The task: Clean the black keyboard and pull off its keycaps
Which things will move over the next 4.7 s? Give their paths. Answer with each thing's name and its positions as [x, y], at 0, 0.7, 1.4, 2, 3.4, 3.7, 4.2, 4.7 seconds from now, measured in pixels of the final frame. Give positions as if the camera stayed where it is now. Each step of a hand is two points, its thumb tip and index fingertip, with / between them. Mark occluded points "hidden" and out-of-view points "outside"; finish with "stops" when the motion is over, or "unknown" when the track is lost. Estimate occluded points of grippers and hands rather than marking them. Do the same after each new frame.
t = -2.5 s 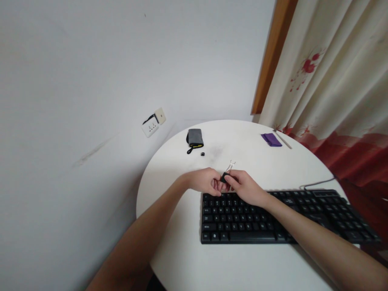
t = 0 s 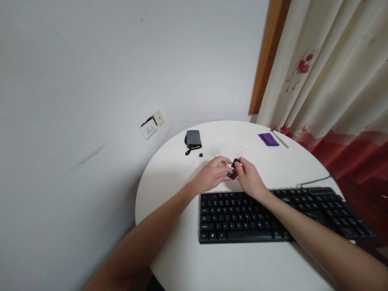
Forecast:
black keycap: [230, 175] [207, 150] stops
left hand: [230, 178]/[234, 175] [208, 154]/[208, 151] [207, 157]/[207, 152] [201, 155]/[201, 152] [207, 156]/[207, 154] [209, 156]/[209, 153] stops

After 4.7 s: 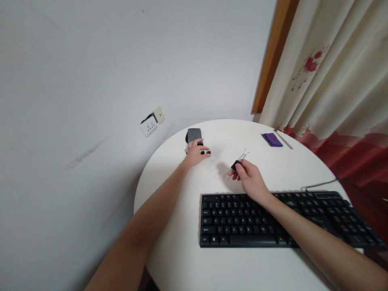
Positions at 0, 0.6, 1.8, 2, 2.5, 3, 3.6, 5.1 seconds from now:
black wire keycap puller: [236, 164] [234, 166] [234, 166] [234, 167] [224, 179] [229, 188] [233, 168] [242, 159]
black keycap: hidden hidden hidden hidden hidden hidden [226, 180] [212, 153]
left hand: [210, 155]/[209, 149] [208, 156]/[207, 148] [209, 155]/[208, 152] [209, 155]/[209, 149] [218, 190]/[219, 185] [222, 207]/[221, 196] [229, 187]/[228, 182] [214, 155]/[213, 153]
right hand: [236, 163]/[233, 171] [234, 165]/[231, 173] [233, 165]/[231, 173] [233, 165]/[231, 173] [225, 181]/[226, 190] [229, 191]/[224, 196] [232, 167]/[233, 175] [241, 158]/[239, 164]

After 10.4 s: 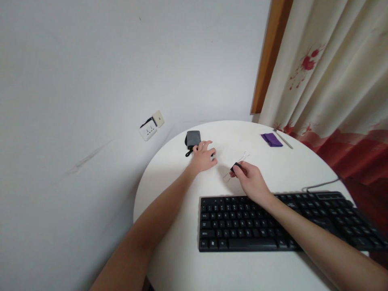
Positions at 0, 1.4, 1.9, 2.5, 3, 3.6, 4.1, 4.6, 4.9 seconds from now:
black wire keycap puller: [235, 167] [235, 168] [234, 168] [227, 184] [229, 186] [243, 159] stops
black keycap: hidden hidden hidden hidden hidden [233, 170] [238, 169] [239, 166] [219, 148]
left hand: [214, 159]/[215, 155] [211, 157]/[213, 148] [210, 157]/[213, 148] [220, 175]/[224, 177] [228, 208]/[226, 199] [234, 175]/[235, 171] [237, 172]/[241, 169] [237, 166]/[238, 162] [218, 150]/[219, 147]
right hand: [234, 167]/[232, 173] [233, 167]/[232, 174] [233, 167]/[233, 174] [227, 186]/[232, 194] [231, 191]/[230, 196] [241, 158]/[241, 163] [244, 157]/[244, 161] stops

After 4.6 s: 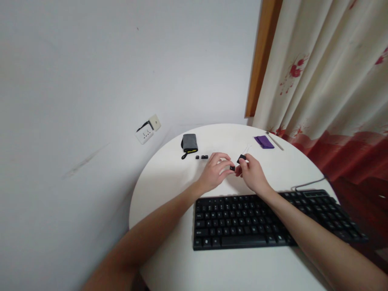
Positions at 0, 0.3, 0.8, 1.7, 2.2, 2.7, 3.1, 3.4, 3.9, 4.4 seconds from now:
black wire keycap puller: [241, 158] [239, 160] [239, 161] [238, 161] [228, 171] [229, 183] [231, 189] [229, 181] [227, 190] [230, 175]
black keycap: [232, 168] [214, 151] [210, 157] stops
left hand: [231, 169]/[232, 164] [214, 153]/[214, 151] [211, 159]/[211, 157] [210, 158]/[212, 155] [205, 151]/[209, 148] [221, 201]/[224, 196] [228, 208]/[226, 199] [230, 205]/[228, 200] [229, 205]/[227, 200] [229, 196]/[228, 194]
right hand: [239, 159]/[240, 165] [237, 160]/[238, 165] [236, 161]/[237, 167] [236, 161]/[236, 167] [228, 175]/[228, 180] [228, 186]/[232, 192] [231, 195]/[233, 199] [227, 186]/[233, 192] [230, 195]/[234, 199] [226, 175]/[230, 182]

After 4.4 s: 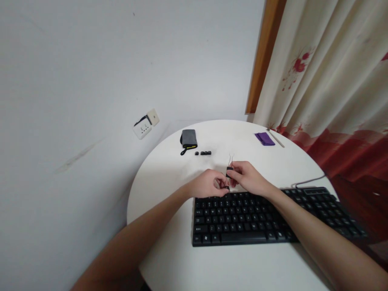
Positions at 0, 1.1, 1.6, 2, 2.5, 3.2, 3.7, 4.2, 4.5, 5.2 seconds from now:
black wire keycap puller: [230, 171] [238, 158] [240, 155] [240, 155] [239, 156] [239, 156] [239, 156] [238, 156] stops
black keycap: [227, 188] [232, 175] [217, 155] [215, 154] stops
left hand: [229, 192]/[228, 190] [231, 176]/[231, 172] [217, 155]/[217, 156] [215, 155]/[215, 155] [217, 156]/[218, 153] [215, 155]/[216, 153] [215, 155]/[216, 153] stops
right hand: [226, 171]/[230, 178] [234, 158]/[236, 165] [237, 154]/[237, 160] [236, 155]/[236, 161] [236, 155]/[236, 161] [236, 156]/[236, 162] [235, 156]/[236, 163] [235, 156]/[236, 163] stops

